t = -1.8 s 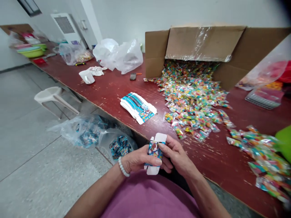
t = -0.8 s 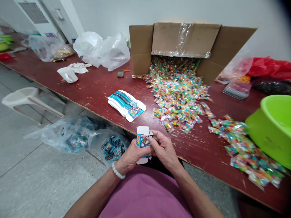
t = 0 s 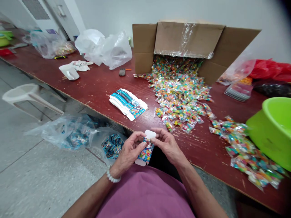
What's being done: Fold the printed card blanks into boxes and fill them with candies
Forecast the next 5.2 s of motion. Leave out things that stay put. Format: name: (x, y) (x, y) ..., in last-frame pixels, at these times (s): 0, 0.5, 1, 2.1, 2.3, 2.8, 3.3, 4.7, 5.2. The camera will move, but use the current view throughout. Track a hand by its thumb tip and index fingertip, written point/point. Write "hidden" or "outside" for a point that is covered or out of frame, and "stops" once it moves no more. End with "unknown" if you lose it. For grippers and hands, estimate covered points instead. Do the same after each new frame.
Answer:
blue printed card box: (145, 150) (142, 154) (142, 155) (133, 151) (139, 157) (140, 151) (142, 153) hidden hidden
blue printed card box: (137, 110) (137, 110) (137, 110) (137, 110) (137, 110) (137, 110) (137, 110) (137, 110) (138, 117)
clear packet of colorful candies: (169, 126) (169, 126) (169, 126) (144, 148) (145, 150) hidden hidden hidden hidden
left hand: (148, 144)/(146, 136) (141, 135)/(150, 140) (143, 136)/(150, 135) (132, 152)/(131, 143) (141, 164)/(144, 153) (144, 145)/(147, 140) (144, 139)/(147, 141) (130, 119)/(123, 118) (132, 123)/(129, 128)
right hand: (150, 139)/(150, 134) (145, 140)/(146, 141) (146, 144)/(144, 148) (150, 147)/(145, 146) (147, 148)/(143, 143) (150, 139)/(146, 140) (148, 143)/(147, 144) (148, 142)/(147, 139) (151, 131)/(153, 124)

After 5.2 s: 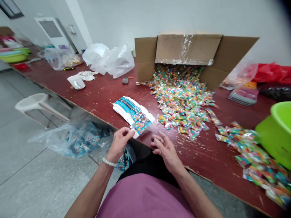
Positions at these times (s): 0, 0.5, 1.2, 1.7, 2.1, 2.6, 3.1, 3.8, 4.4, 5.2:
blue printed card box: (141, 125) (147, 157) (152, 150) (151, 154) (151, 159) (150, 160) (151, 162) (131, 174) (146, 161) (145, 165)
clear packet of colorful candies: hidden hidden hidden hidden hidden (170, 126) (170, 126) (169, 129) (151, 151) hidden
left hand: (136, 130)/(133, 135) (150, 161)/(156, 162) (158, 156)/(156, 150) (154, 153)/(149, 140) (153, 154)/(147, 138) (148, 144)/(158, 154) (150, 146)/(156, 143) (132, 174)/(134, 165) (147, 166)/(151, 156) (146, 146)/(153, 150)
right hand: (155, 139)/(157, 132) (152, 147)/(146, 142) (155, 143)/(151, 138) (157, 142)/(154, 141) (155, 144)/(154, 145) (153, 148)/(152, 148) (154, 152)/(152, 155) (166, 135)/(163, 133) (154, 146)/(155, 144) (152, 151)/(152, 153)

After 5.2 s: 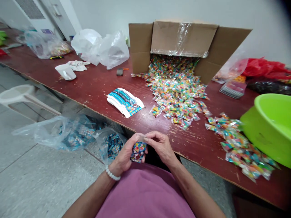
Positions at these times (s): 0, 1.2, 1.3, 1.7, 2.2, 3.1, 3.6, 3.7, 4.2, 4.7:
blue printed card box: (138, 151) (139, 150) (139, 151) (139, 149) (140, 150) (140, 152) (139, 154) (137, 154) (128, 151) hidden
left hand: (139, 135)/(146, 139) (140, 132)/(150, 137) (139, 132)/(151, 138) (138, 132)/(148, 135) (139, 134)/(146, 133) (143, 137)/(148, 134) (142, 139)/(149, 135) (141, 140)/(147, 134) (125, 138)/(129, 136) (135, 114)/(129, 107)
right hand: (145, 139)/(146, 141) (142, 140)/(141, 140) (141, 138)/(142, 141) (144, 139)/(142, 135) (145, 140)/(145, 138) (142, 144)/(142, 142) (144, 144)/(141, 146) (139, 155)/(138, 143) (129, 165)/(131, 136) (141, 141)/(139, 134)

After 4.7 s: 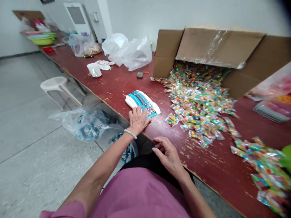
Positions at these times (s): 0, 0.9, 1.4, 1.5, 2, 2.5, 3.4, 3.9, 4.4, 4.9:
blue printed card box: (151, 112) (153, 122) (158, 155) (158, 153) (159, 152) (160, 154) (162, 153) (161, 156) stops
left hand: (150, 119)/(146, 110) (153, 123)/(149, 121) (169, 170)/(170, 168) (172, 168)/(171, 163) (169, 174)/(169, 168) (175, 174)/(167, 173) (165, 151)/(162, 140) (165, 150)/(163, 144) (164, 150)/(164, 145) (164, 145)/(168, 154)
right hand: (154, 149)/(153, 141) (165, 136)/(168, 129) (165, 145)/(161, 135) (165, 146)/(162, 134) (165, 151)/(163, 147) (165, 156)/(166, 151) (170, 143)/(167, 143) (168, 147)/(167, 145) (169, 146)/(169, 146) (169, 143)/(167, 145)

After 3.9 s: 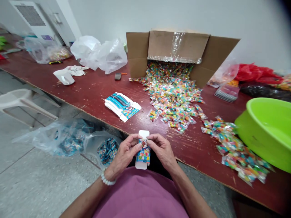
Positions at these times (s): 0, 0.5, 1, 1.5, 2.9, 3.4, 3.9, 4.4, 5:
blue printed card box: (143, 151) (143, 152) (145, 151) (143, 153) (146, 158) (146, 155) (142, 154) (141, 153) (140, 157)
clear packet of colorful candies: (182, 129) (182, 129) (182, 129) (182, 129) (152, 141) hidden hidden hidden hidden
left hand: (145, 145)/(143, 140) (144, 144)/(146, 141) (144, 140)/(150, 148) (144, 142)/(149, 140) (146, 158)/(146, 151) (152, 161)/(152, 147) (144, 141)/(148, 144) (143, 141)/(148, 143) (140, 138)/(148, 146)
right hand: (148, 141)/(147, 140) (148, 140)/(149, 141) (148, 137)/(148, 139) (150, 144)/(146, 144) (156, 141)/(158, 139) (156, 141)/(152, 139) (149, 144)/(146, 139) (149, 146)/(150, 133) (145, 146)/(141, 147)

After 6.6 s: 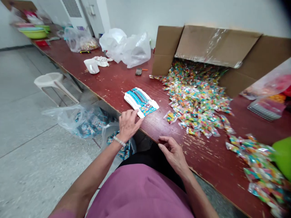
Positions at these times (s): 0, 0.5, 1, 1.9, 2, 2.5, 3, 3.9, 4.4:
blue printed card box: (148, 108) (149, 109) (149, 112) (157, 142) (158, 141) (159, 148) (159, 144) (160, 153) (156, 154)
left hand: (142, 119)/(138, 111) (146, 115)/(141, 108) (146, 117)/(143, 114) (168, 157)/(163, 152) (167, 153)/(163, 153) (170, 153)/(162, 160) (170, 150)/(165, 151) (163, 147)/(163, 141) (156, 136)/(162, 152)
right hand: (161, 145)/(160, 139) (162, 143)/(160, 139) (161, 134)/(163, 127) (162, 137)/(160, 128) (165, 139)/(168, 127) (164, 149)/(165, 149) (164, 139)/(163, 143) (166, 141)/(165, 136) (163, 142)/(162, 145)

